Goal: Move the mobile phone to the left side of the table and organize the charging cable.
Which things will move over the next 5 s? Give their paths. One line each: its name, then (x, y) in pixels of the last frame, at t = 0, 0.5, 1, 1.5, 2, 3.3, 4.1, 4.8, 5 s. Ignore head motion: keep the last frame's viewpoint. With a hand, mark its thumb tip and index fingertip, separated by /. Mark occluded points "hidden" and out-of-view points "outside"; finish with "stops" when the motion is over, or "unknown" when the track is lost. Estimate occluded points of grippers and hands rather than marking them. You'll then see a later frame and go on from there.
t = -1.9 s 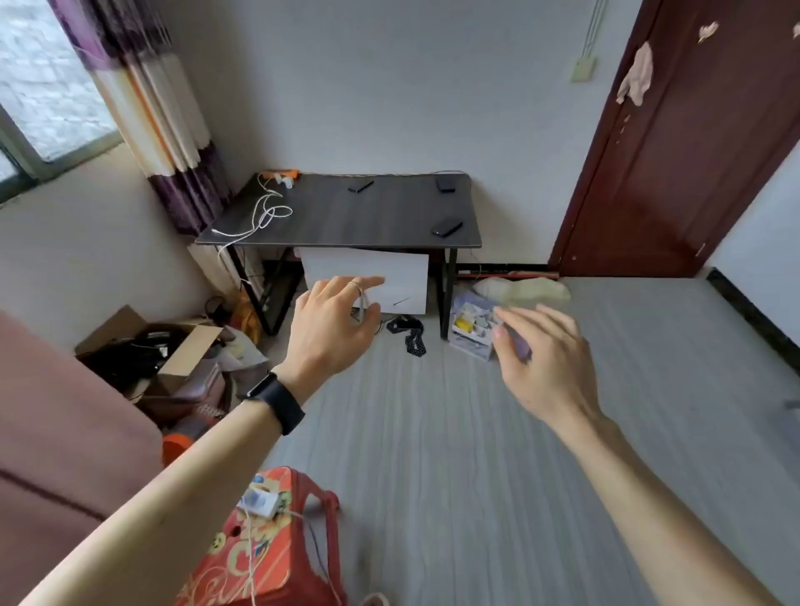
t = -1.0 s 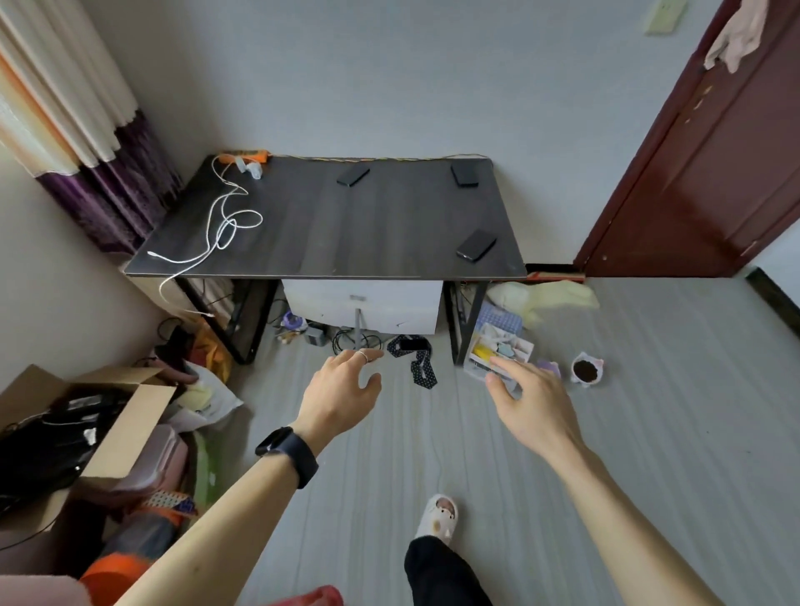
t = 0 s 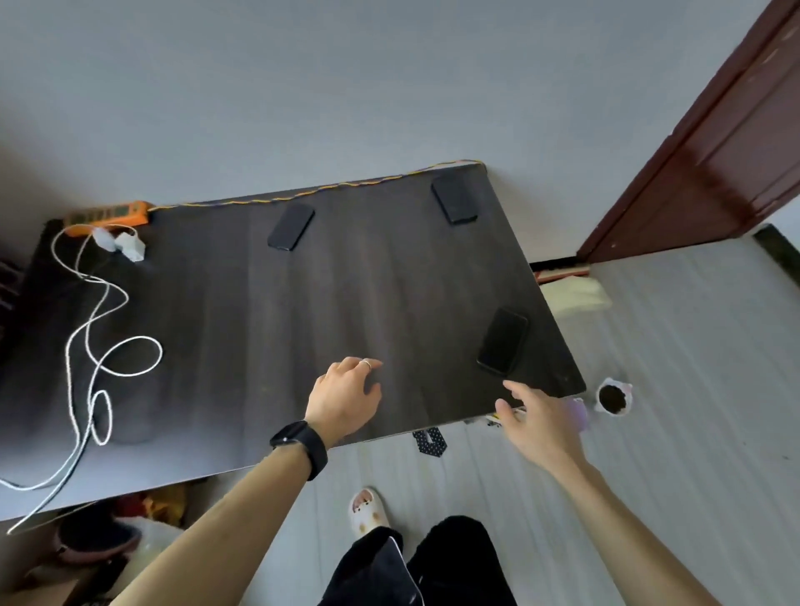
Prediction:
black phone with silver edge: (502, 341) (506, 341) (501, 339) (399, 353) (197, 412) (37, 427) (54, 423) (59, 430) (66, 416)
left hand: (373, 382)/(377, 360) (392, 402)/(394, 372) (389, 407)/(389, 374) (368, 349)/(358, 345) (149, 431)/(140, 401) outside (18, 441)/(0, 407) (25, 447)/(8, 414) (35, 402)/(15, 381)
right hand: (501, 402)/(506, 383) (482, 350)/(525, 354) (480, 355)/(512, 358) (403, 374)/(400, 374) (196, 431)/(193, 386) (120, 370)/(146, 363) (143, 410)/(139, 412) (124, 389)/(125, 385) (109, 361)/(109, 351)

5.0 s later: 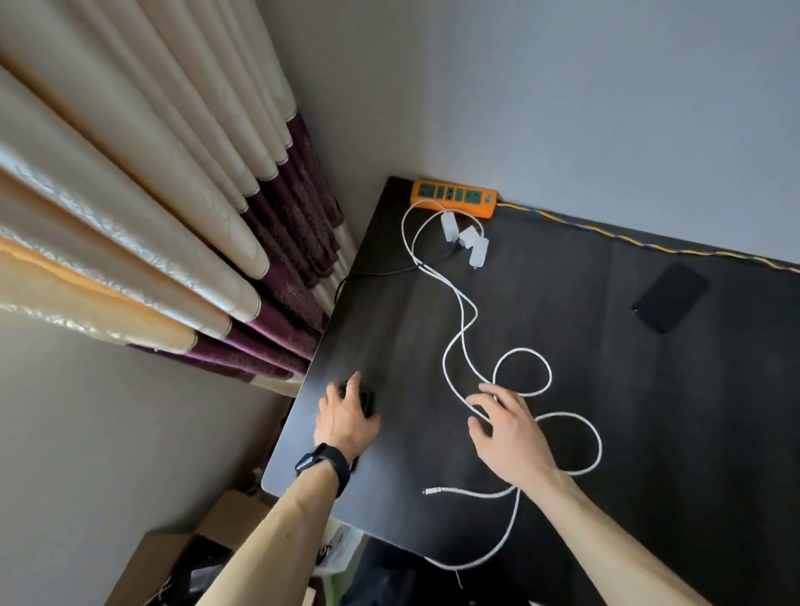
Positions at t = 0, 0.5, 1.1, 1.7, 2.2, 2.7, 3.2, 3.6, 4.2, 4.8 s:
off-white charger plug for black cable: (469, 236) (469, 236) (459, 227) (474, 251) (473, 244) (422, 190) (427, 178) (429, 181) stops
black multi-head charging cable: (365, 275) (365, 275) (365, 264) (434, 264) (447, 256) (406, 204) hidden hidden hidden (419, 179)
left hand: (376, 413)/(356, 372) (444, 261)/(436, 242) (434, 231)/(438, 236) (444, 264)/(447, 241) (475, 253)/(470, 228) (420, 191)/(416, 177) (424, 175)/(427, 164) (427, 173)/(432, 165) (432, 176)/(436, 172) (398, 193)/(393, 190)
right hand: (473, 421)/(468, 402) (491, 299)/(503, 306) (496, 301)/(508, 301) (474, 234)/(473, 236) (474, 224)/(477, 231) (484, 235)/(493, 238) (485, 273)/(507, 251) (482, 276)/(508, 252) (482, 275)/(509, 250) (490, 275)/(510, 251)

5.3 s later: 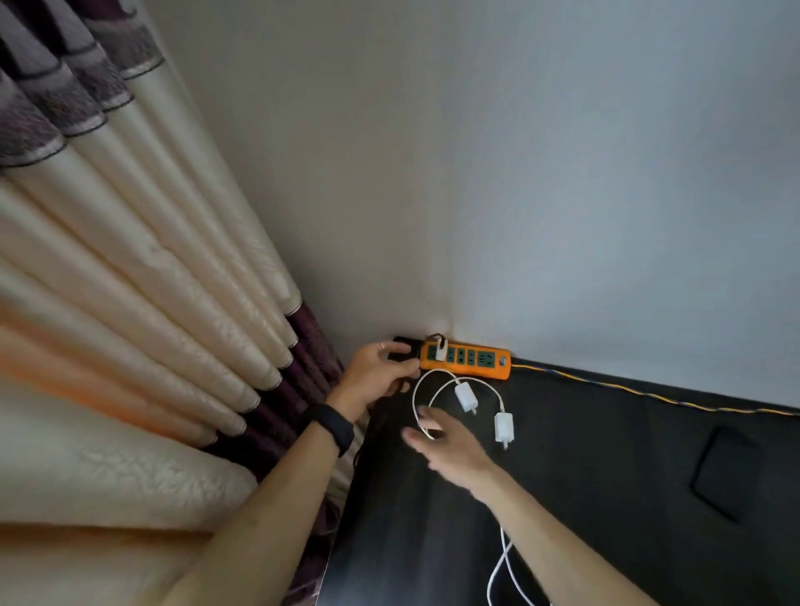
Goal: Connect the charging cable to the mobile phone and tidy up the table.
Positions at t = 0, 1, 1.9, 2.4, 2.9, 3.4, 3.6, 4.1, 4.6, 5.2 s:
black multi-head charging cable: (419, 346) (426, 411) outside outside outside outside outside outside outside outside
left hand: (417, 364)/(411, 352) (434, 360)/(439, 365) (405, 519)/(423, 512) outside outside outside outside outside outside outside
right hand: (398, 432)/(409, 412) (392, 470)/(382, 484) outside outside outside outside outside outside outside outside

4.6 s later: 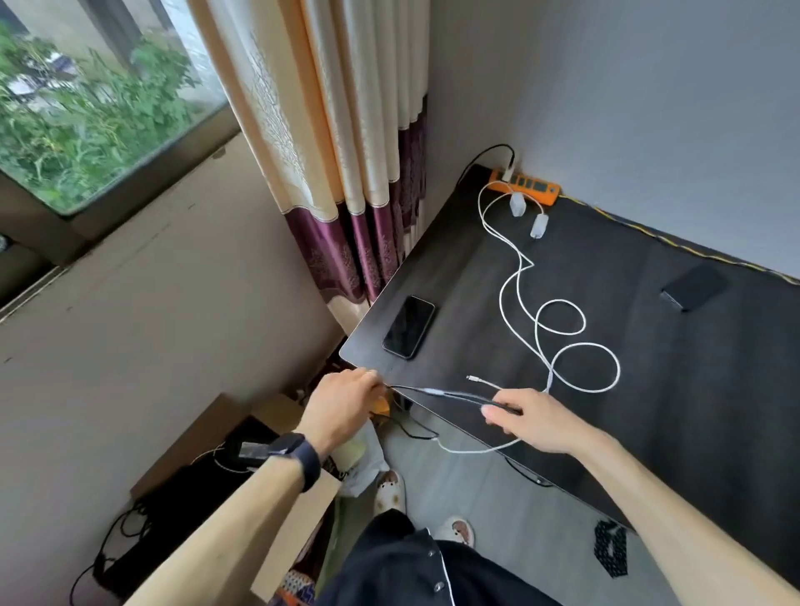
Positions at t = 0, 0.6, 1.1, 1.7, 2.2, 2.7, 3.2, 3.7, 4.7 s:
black phone with silver edge: (410, 327) (410, 327) (410, 327) (410, 327) (410, 327) (413, 324) (427, 302) (428, 297) (444, 284)
black multi-head charging cable: (431, 392) (441, 411) (454, 393) (427, 418) (416, 409) (421, 385) (428, 371) (434, 374) (451, 374)
left hand: (383, 385)/(378, 391) (432, 411)/(432, 411) (454, 401)/(455, 414) (439, 395)/(443, 409) (381, 366)/(353, 351) (421, 344)/(395, 303) (437, 279)/(430, 302) (442, 282)/(429, 295) (460, 277)/(451, 282)
right hand: (486, 404)/(493, 424) (445, 399)/(446, 398) (467, 387)/(470, 382) (469, 377)/(462, 383) (435, 372)/(431, 380) (433, 350)/(429, 347) (430, 316)/(432, 317) (436, 317)/(437, 323) (456, 317)/(458, 315)

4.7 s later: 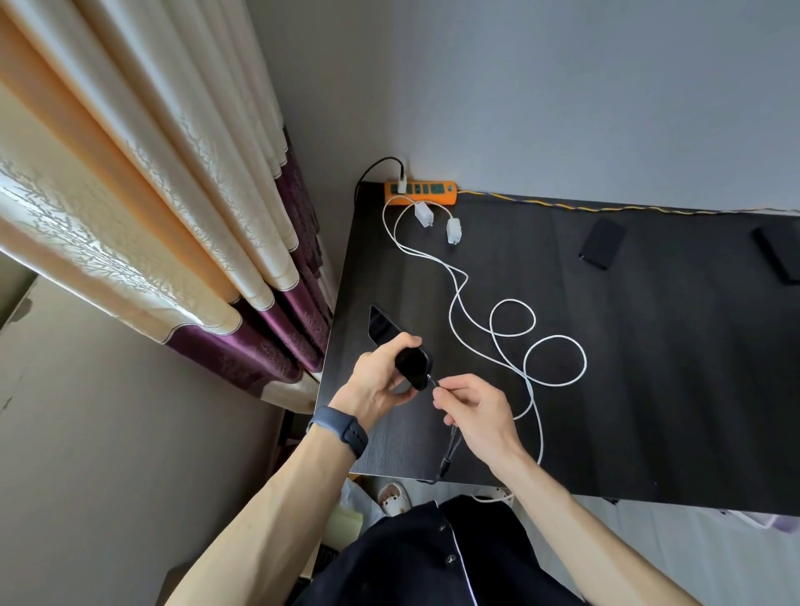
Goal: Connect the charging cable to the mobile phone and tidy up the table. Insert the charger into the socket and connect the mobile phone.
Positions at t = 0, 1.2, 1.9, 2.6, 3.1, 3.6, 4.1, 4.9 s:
black phone with silver edge: (400, 347) (378, 351) stops
dark blue phone: (602, 242) (602, 242) (602, 242) (602, 242) (602, 242) (602, 242) (608, 239) (658, 287)
black multi-head charging cable: (450, 447) (387, 455) (373, 434) stops
left hand: (423, 343)/(412, 349) (405, 372)/(361, 353) (397, 367)/(368, 345) (402, 381)/(382, 350) (532, 379)/(525, 350) (658, 336)/(639, 310) (633, 278)/(614, 251) (689, 293)/(676, 283)
right hand: (438, 392)/(438, 387) (424, 417)/(428, 410) (456, 420)/(465, 384) (462, 406)/(464, 387) (626, 396)/(617, 384) (749, 359)/(741, 344) (696, 344)/(702, 316) (708, 301)/(700, 311)

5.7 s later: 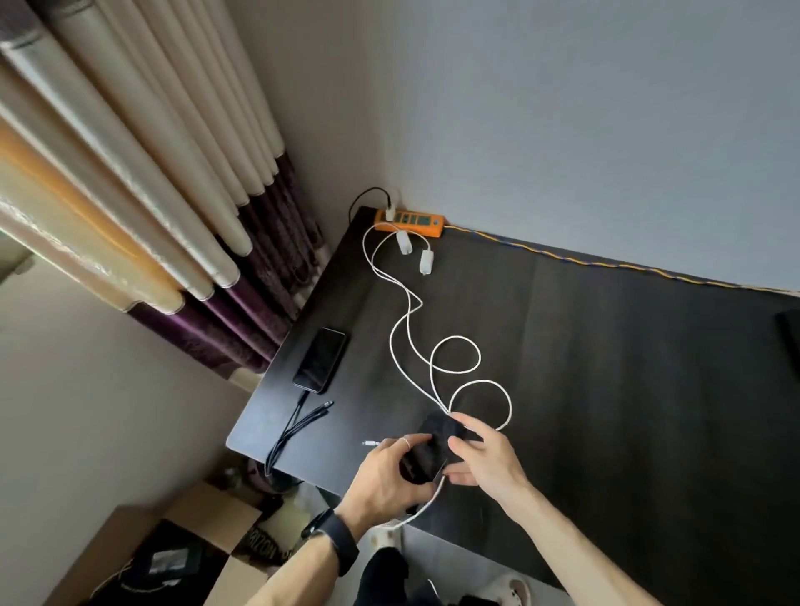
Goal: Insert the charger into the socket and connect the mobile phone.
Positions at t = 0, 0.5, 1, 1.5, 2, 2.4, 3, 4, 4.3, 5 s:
dark blue phone: (431, 450) (359, 394) (371, 363) (372, 366) (367, 371) stops
white charger with white cable: (404, 242) (404, 242) (404, 242) (404, 242) (404, 242) (401, 244) (407, 245) (412, 265) (438, 236) (568, 159)
left hand: (436, 488)/(431, 437) (364, 415)/(351, 387) (378, 384)/(364, 355) (379, 390)/(364, 358) (440, 403)/(423, 386) (449, 318)/(445, 327) (477, 374)/(460, 363) (380, 238)/(387, 238) (412, 203)/(425, 198) (421, 241)/(419, 248)
right hand: (451, 442)/(450, 416) (397, 472)/(404, 437) (437, 438)/(447, 404) (456, 449)/(463, 412) (482, 427)/(503, 436) (570, 372)/(571, 385) (569, 381)/(576, 376) (435, 279)/(449, 279) (460, 190)/(434, 216) (564, 122)/(559, 140)

